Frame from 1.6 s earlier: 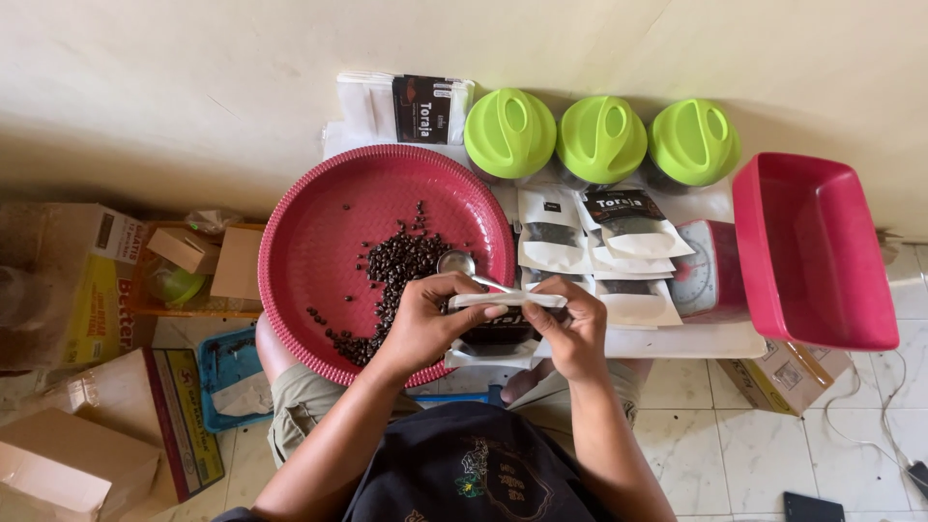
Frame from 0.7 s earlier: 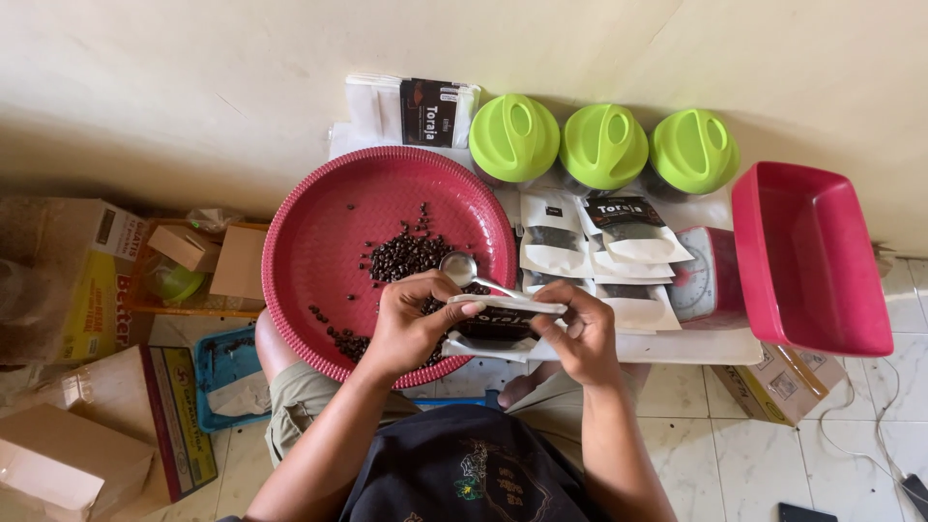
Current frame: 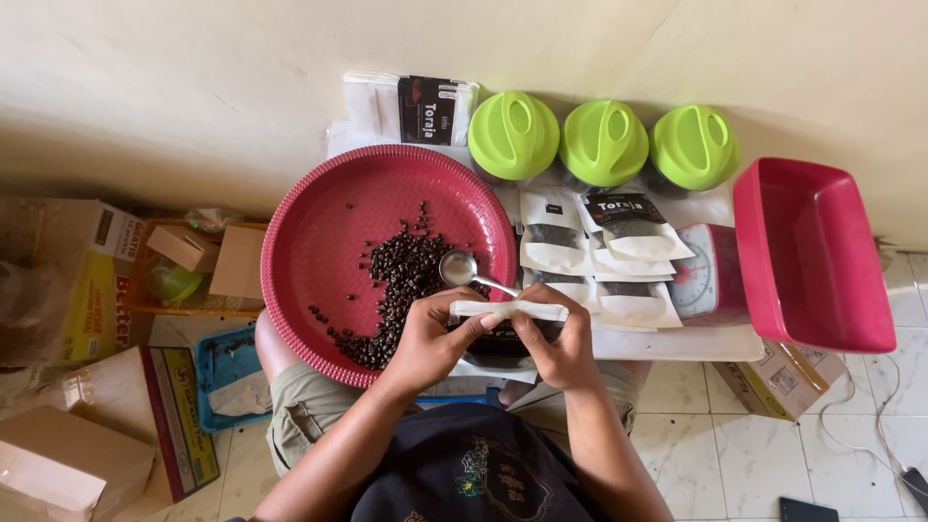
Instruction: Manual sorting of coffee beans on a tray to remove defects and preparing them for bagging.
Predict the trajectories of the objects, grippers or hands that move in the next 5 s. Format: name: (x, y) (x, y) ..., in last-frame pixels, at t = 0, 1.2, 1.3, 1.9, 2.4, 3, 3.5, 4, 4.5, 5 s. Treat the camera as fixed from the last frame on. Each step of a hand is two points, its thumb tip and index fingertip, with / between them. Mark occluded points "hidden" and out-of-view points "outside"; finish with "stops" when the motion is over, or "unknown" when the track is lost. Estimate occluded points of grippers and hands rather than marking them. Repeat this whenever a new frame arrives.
left hand: (499, 318)/(498, 325) (484, 318)/(473, 320) (484, 316)/(473, 319) (468, 313)/(457, 313) (486, 326)/(477, 329) (495, 329)/(491, 333) (501, 332)/(497, 335) (498, 331)/(490, 336) (488, 321)/(475, 323) (478, 320)/(464, 320)
right hand: (513, 312)/(510, 322) (516, 313)/(519, 320) (518, 310)/(522, 318) (530, 309)/(536, 315) (529, 312)/(533, 323) (515, 318)/(515, 324) (502, 319)/(500, 329) (498, 322)/(495, 330) (524, 313)/(524, 325) (545, 314)/(537, 328)

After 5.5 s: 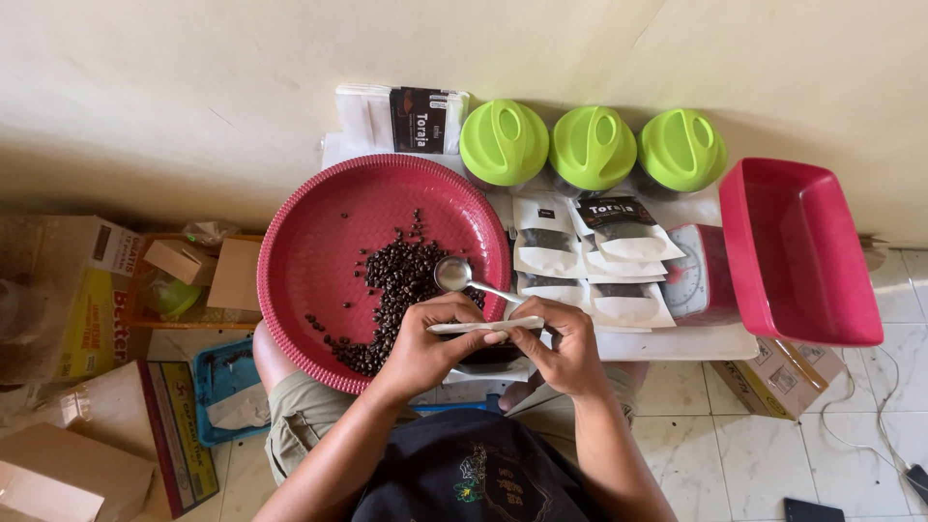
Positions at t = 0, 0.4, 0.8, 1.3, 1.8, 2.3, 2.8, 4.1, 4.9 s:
filled Toraja coffee pouch: (489, 342) (490, 338) (503, 327) (497, 316) (487, 331) (492, 333) (492, 324) (490, 275) (527, 252)
left hand: (499, 338)/(488, 339) (500, 337)/(491, 338) (488, 324)/(477, 325) (467, 311)/(458, 309) (497, 327)/(490, 328) (490, 326)/(493, 327) (461, 312)/(455, 304) (486, 334)/(471, 288) (381, 259)/(380, 245)
right hand: (506, 325)/(504, 332) (497, 330)/(496, 333) (520, 312)/(517, 319) (541, 299)/(543, 312) (494, 322)/(496, 332) (494, 324)/(496, 330) (533, 309)/(518, 317) (496, 316)/(495, 321) (571, 290)/(584, 274)

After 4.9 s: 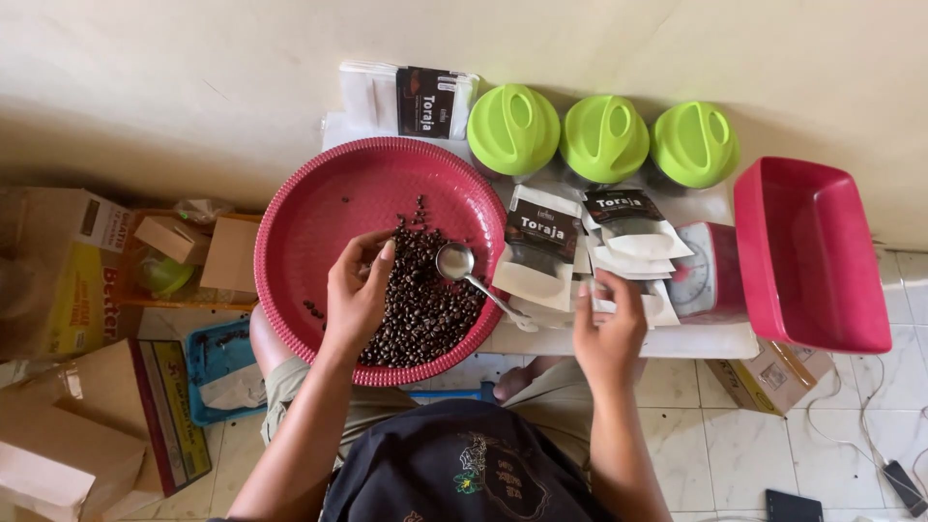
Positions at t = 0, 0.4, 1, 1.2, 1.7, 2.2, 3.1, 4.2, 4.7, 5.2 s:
metal spoon: (484, 289) (484, 289) (484, 289) (484, 289) (484, 303) (514, 267) (458, 219) (480, 260) (478, 262) (450, 247)
pile of roasted coffee beans: (415, 304) (415, 304) (415, 304) (415, 304) (420, 316) (432, 316) (429, 312) (418, 323) stops
left hand: (392, 250)/(391, 235) (411, 254)/(409, 241) (402, 258)/(402, 246) (411, 254)/(410, 243) (440, 233)/(429, 203) (438, 291)/(442, 264) (419, 294)/(409, 262) (383, 290)/(379, 262) (353, 304)/(347, 284) (349, 305)/(353, 279)
right hand: (583, 287)/(597, 271) (533, 295)/(528, 272) (574, 295)/(555, 280) (570, 294)/(559, 280) (512, 329)/(525, 314) (541, 301)/(542, 294) (493, 236)/(492, 231) (533, 268)/(533, 264) (530, 273)/(529, 272) (500, 262)/(501, 259)

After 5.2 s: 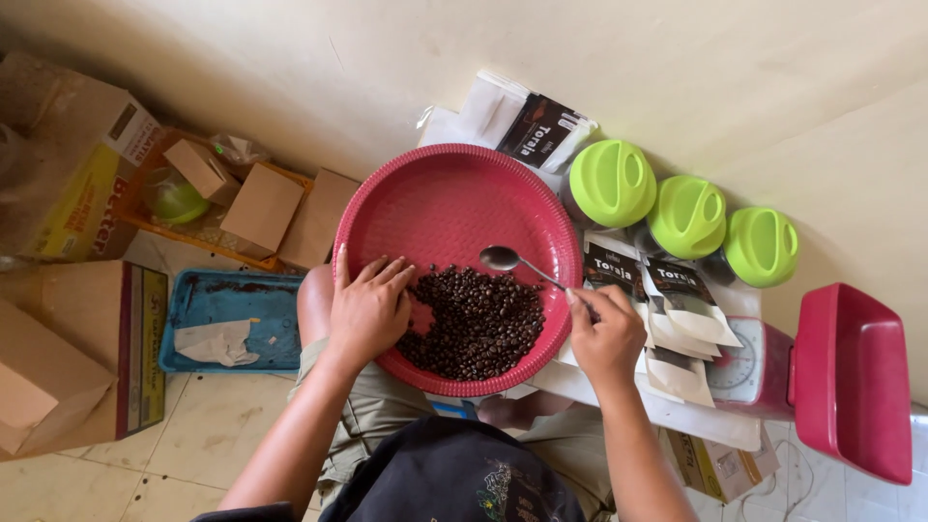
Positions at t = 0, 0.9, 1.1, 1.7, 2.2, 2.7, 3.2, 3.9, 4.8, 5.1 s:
right hand: (571, 296)/(572, 294) (568, 214)/(576, 213) (523, 185)/(538, 155) (526, 162)/(553, 115) (525, 159)/(531, 151) (533, 153)/(536, 134) (535, 165)/(544, 151) (515, 301)/(518, 290) (507, 301)/(509, 297) (515, 300)/(517, 295)

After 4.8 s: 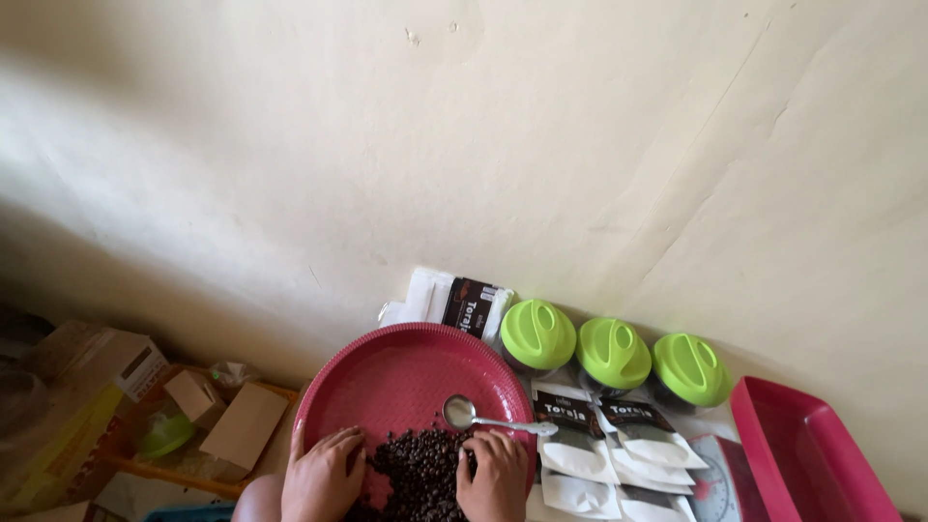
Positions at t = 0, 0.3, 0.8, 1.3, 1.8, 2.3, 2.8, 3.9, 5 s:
left hand: (361, 454)/(357, 439) (363, 452)/(359, 440) (360, 452)/(357, 438) (361, 451)/(356, 439) (363, 445)/(359, 434) (362, 447)/(357, 435) (360, 448)/(355, 434) (361, 445)/(356, 432) (369, 443)/(355, 418)
right hand: (464, 457)/(466, 453) (467, 453)/(470, 448) (470, 449)/(472, 446) (469, 448)/(473, 444) (471, 441)/(474, 438) (470, 444)/(473, 441) (469, 445)/(472, 442) (467, 445)/(469, 441) (445, 433)/(465, 403)

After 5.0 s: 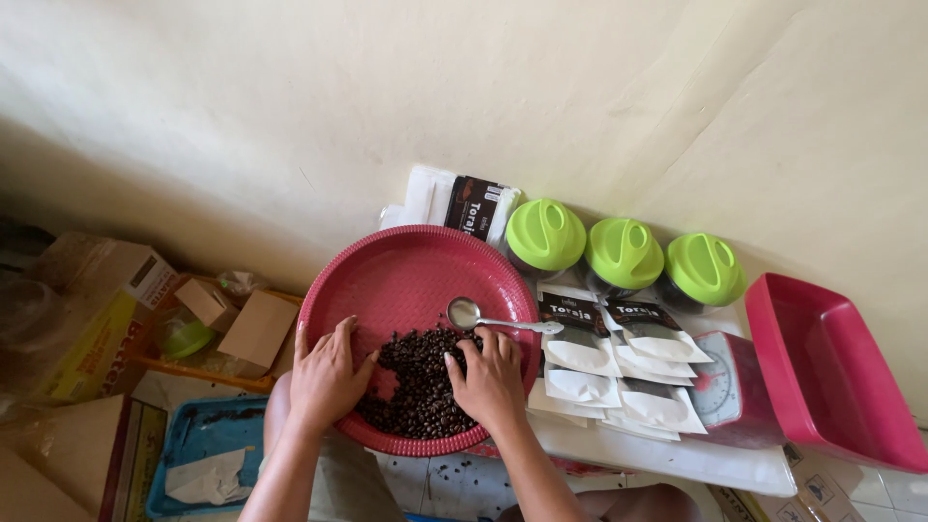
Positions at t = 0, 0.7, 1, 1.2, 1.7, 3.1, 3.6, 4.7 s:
metal spoon: (500, 322) (500, 322) (500, 322) (500, 322) (500, 322) (497, 319) (478, 305) (464, 369)
pile of roasted coffee beans: (420, 383) (420, 383) (420, 383) (420, 383) (420, 383) (420, 383) (439, 369) (419, 355)
left hand: (368, 353)/(352, 330) (374, 366)/(361, 355) (372, 367)/(360, 354) (373, 362)/(361, 350) (370, 366)/(356, 351) (380, 354)/(369, 337) (429, 382)/(420, 336) (396, 330)/(413, 315)
right hand: (443, 343)/(463, 314) (444, 358)/(465, 326) (444, 358)/(458, 350) (445, 353)/(461, 331) (445, 356)/(456, 353) (526, 327)/(530, 313) (498, 304)/(497, 299) (494, 359)/(481, 370)

